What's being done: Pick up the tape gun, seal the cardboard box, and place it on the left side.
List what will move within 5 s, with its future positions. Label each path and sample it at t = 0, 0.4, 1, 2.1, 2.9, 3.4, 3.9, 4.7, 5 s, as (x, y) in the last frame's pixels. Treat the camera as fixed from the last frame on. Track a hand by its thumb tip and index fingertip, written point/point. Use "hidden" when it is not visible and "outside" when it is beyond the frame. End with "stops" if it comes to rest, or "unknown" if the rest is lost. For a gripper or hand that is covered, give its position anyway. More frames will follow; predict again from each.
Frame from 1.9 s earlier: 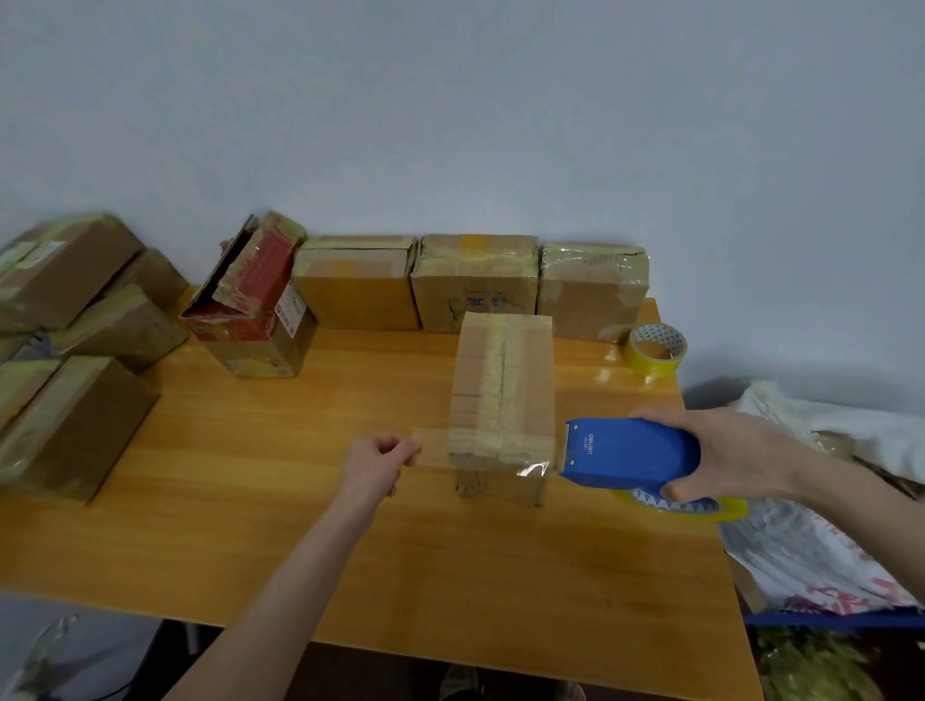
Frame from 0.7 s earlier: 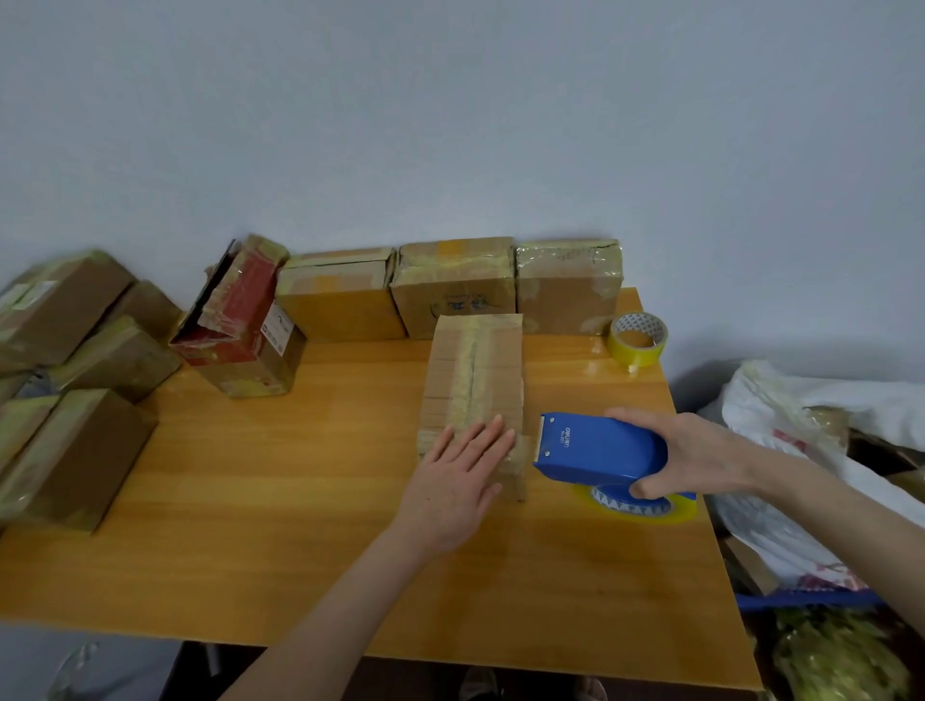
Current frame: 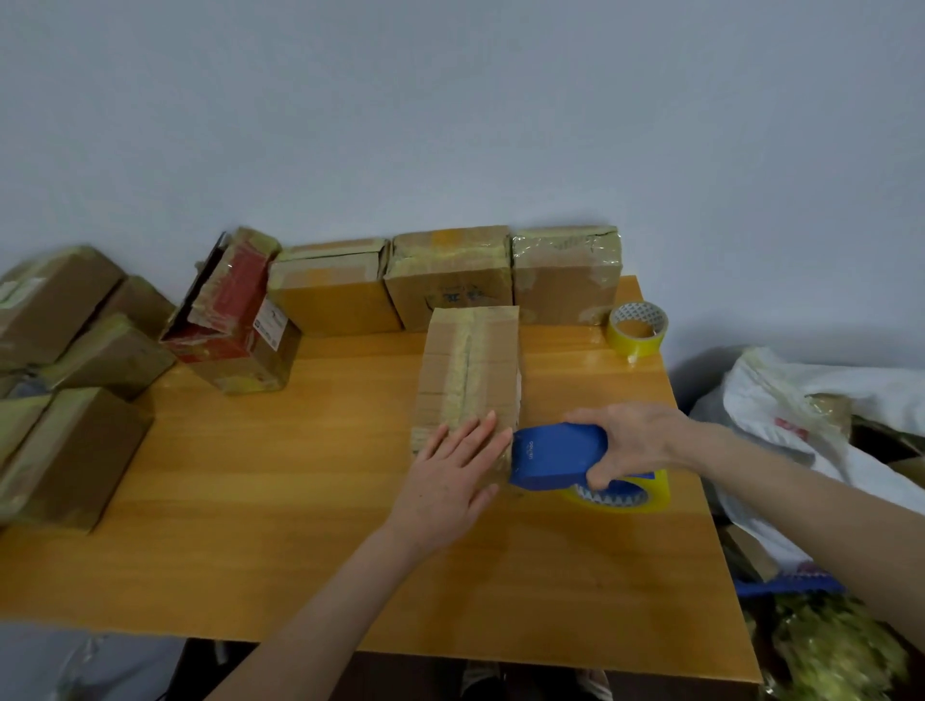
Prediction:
blue tape gun with yellow tape roll: (585, 465) (640, 475) (581, 448) (597, 448) stops
brown taped cardboard box: (468, 390) (470, 398) (470, 399) (473, 396) (478, 384) (479, 383) (489, 383) (249, 335) (100, 342)
left hand: (496, 483)/(507, 428) (496, 485)/(510, 427) (425, 416)/(419, 379) (435, 447)/(425, 420) (466, 422)/(420, 371) (469, 409)/(419, 373) (444, 391)/(423, 369) (100, 441)/(73, 388) outside
right hand: (586, 480)/(555, 424) (606, 477)/(608, 453) (590, 426)/(593, 447) (496, 449)/(509, 400) (479, 431)/(501, 404) (480, 415)/(528, 360) (488, 398)/(541, 374) (169, 448)/(248, 372) outside/(50, 360)

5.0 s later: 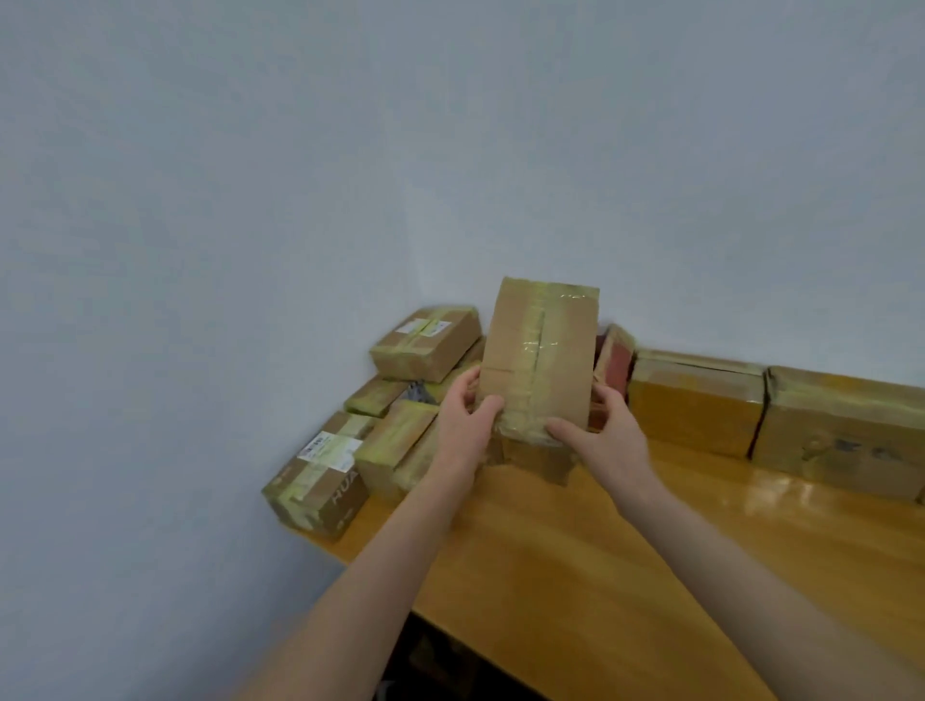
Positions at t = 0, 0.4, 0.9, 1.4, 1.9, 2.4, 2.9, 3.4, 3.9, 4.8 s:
brown taped cardboard box: (539, 376) (227, 301) (187, 305) (620, 347) stops
red and brown cardboard box: (613, 369) (613, 369) (613, 369) (613, 369) (592, 402) (677, 466) (831, 548) (872, 558) (880, 558) (916, 589)
left hand: (501, 395)/(486, 364) (334, 352)/(335, 339) (323, 341)/(328, 331) (510, 363)/(501, 349) (567, 386)/(567, 404) (625, 397)/(601, 388) (759, 460)/(726, 439) outside/(868, 485) outside/(859, 494) (874, 527)/(859, 490)
right hand: (546, 417)/(589, 381) (358, 366)/(395, 348) (344, 359)/(375, 357) (544, 374)/(591, 372) (607, 388)/(631, 385) (762, 441)/(752, 428) outside outside outside outside

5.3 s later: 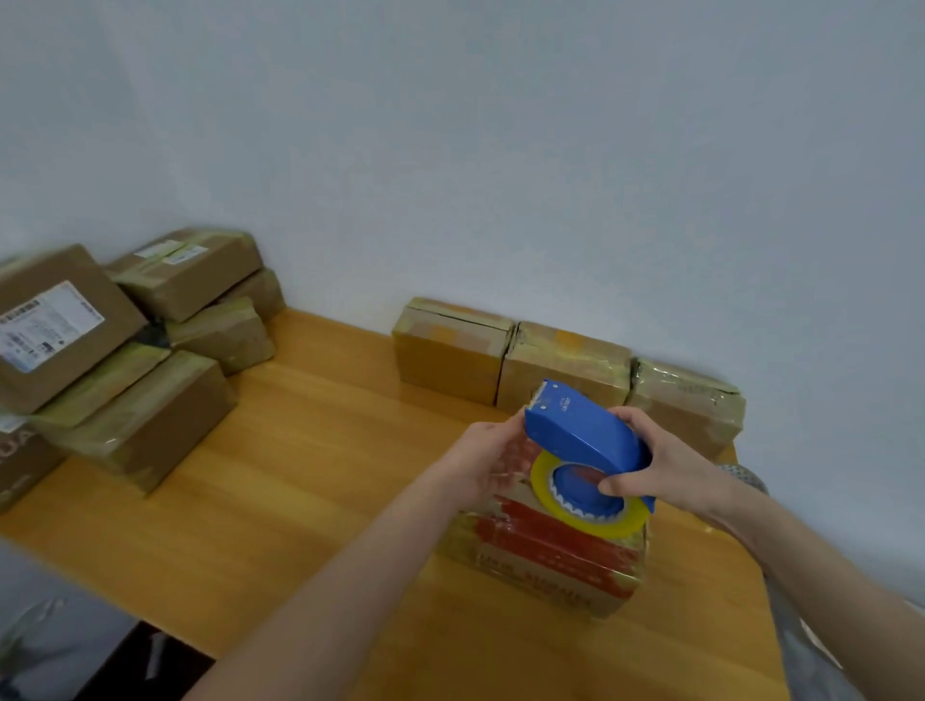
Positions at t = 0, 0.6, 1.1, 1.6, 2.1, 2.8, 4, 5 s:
blue tape gun with yellow tape roll: (588, 460) (590, 461) (614, 454) (621, 451) (627, 456) (627, 434) (674, 428) (655, 423)
left hand: (535, 413)/(542, 444) (538, 441)/(543, 445) (552, 434)/(554, 427) (580, 425)/(586, 415) (594, 411)/(585, 427) (585, 416)/(586, 401) (622, 397)/(637, 386) (622, 390)/(609, 396)
right hand: (601, 493)/(590, 424) (598, 497)/(592, 427) (642, 489)/(617, 422) (648, 482)/(625, 421) (665, 498)/(630, 417) (668, 473)/(627, 403) (708, 446)/(664, 402) (685, 460)/(652, 378)

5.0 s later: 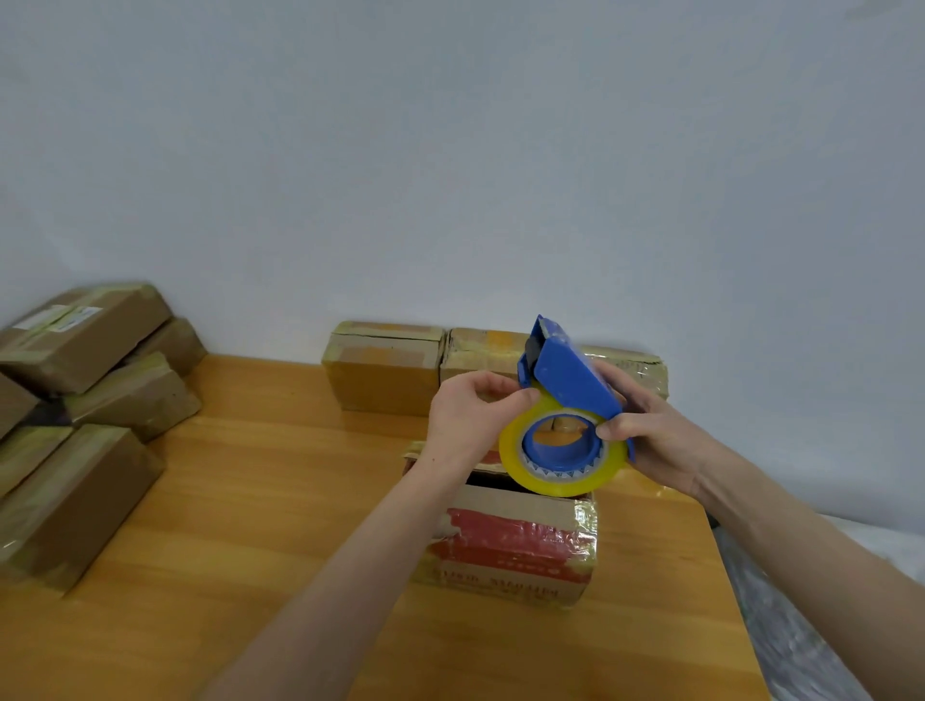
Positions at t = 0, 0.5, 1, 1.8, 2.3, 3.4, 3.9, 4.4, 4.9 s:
blue tape gun with yellow tape roll: (568, 412) (560, 417) (556, 428) (564, 435) (553, 440) (546, 438) (555, 433) (564, 435) (556, 438)
left hand: (534, 387)/(524, 394) (515, 399)/(512, 407) (498, 405)/(508, 413) (511, 412)/(509, 416) (485, 415)/(493, 431) (513, 394)/(500, 401) (496, 376)/(495, 373) (517, 370)/(521, 374) (532, 388)/(513, 385)
right hand: (599, 442)/(563, 368) (589, 450)/(563, 375) (588, 455)/(558, 385) (594, 458)/(560, 388) (581, 462)/(551, 393) (564, 446)/(545, 393) (599, 454)/(553, 406) (602, 445)/(560, 416) (588, 458)/(544, 399)

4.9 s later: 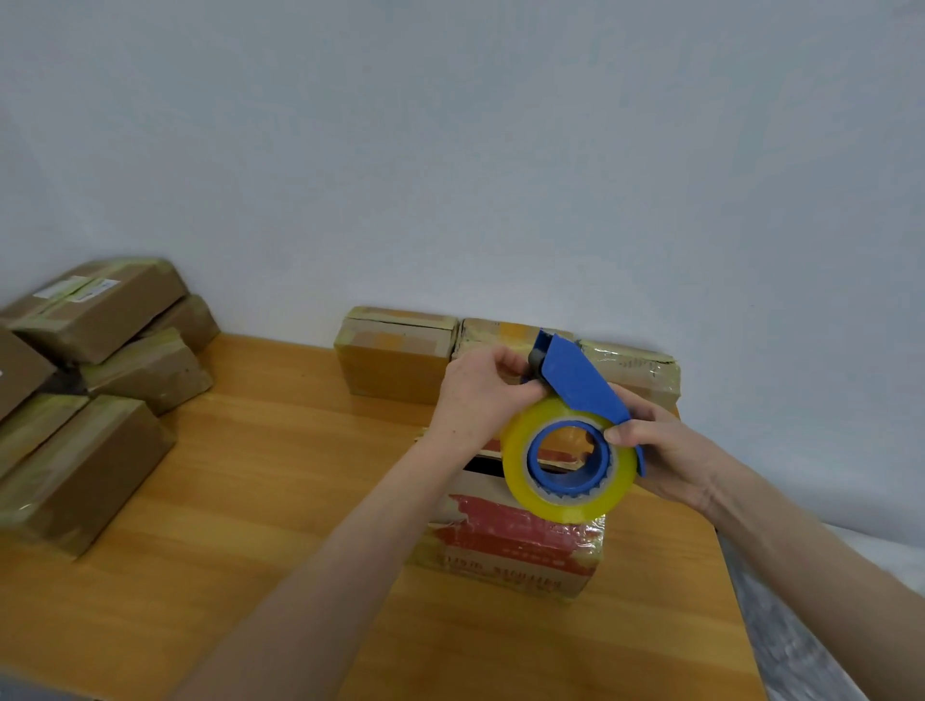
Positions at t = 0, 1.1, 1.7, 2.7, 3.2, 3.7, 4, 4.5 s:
blue tape gun with yellow tape roll: (572, 429) (574, 426) (582, 431) (616, 428) (563, 419) (533, 423) (537, 425) (519, 454)
left hand: (551, 378)/(531, 374) (511, 399)/(517, 396) (517, 399)/(517, 412) (441, 380)/(448, 388) (420, 398)/(420, 393) (395, 426)/(396, 419) (398, 406)/(395, 404) (380, 445)/(380, 440)
right hand: (605, 450)/(561, 390) (608, 463)/(577, 386) (605, 466)/(586, 387) (640, 457)/(608, 382) (569, 445)/(556, 375) (532, 439)/(520, 374) (544, 429)/(532, 378) (510, 467)/(501, 409)

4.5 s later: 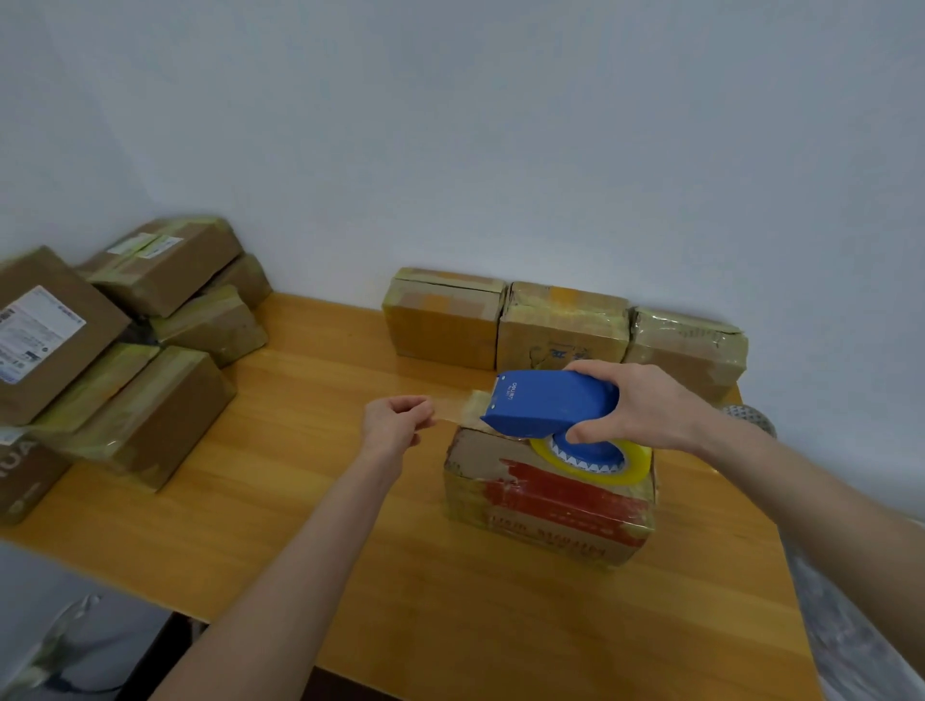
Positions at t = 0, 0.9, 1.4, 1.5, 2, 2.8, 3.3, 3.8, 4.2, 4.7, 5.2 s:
blue tape gun with yellow tape roll: (569, 419) (546, 419) (630, 430) (629, 430) (630, 433) (647, 464) (675, 469) (689, 497) (699, 508) (667, 516) (694, 516)
red and brown cardboard box: (549, 489) (551, 485) (559, 476) (567, 475) (569, 482) (540, 472) (547, 468) (555, 470) (564, 463) (586, 457) (560, 446)
left hand: (428, 405)/(427, 400) (483, 456)/(481, 409) (495, 459)/(478, 410) (524, 464)/(502, 405) (555, 504)/(522, 413) (547, 455)/(537, 406) (552, 464)/(542, 416) (621, 521)/(575, 428) (603, 516)/(573, 428) (607, 517)/(596, 442) (596, 511)/(590, 439)
right hand: (562, 431)/(553, 373) (534, 423)/(529, 363) (625, 445)/(603, 392) (617, 439)/(601, 382) (617, 446)/(597, 380) (638, 478)/(626, 414) (675, 483)/(656, 425) (687, 518)/(673, 450) (710, 539)/(680, 470) (669, 539)/(647, 469) (678, 523)/(650, 479)

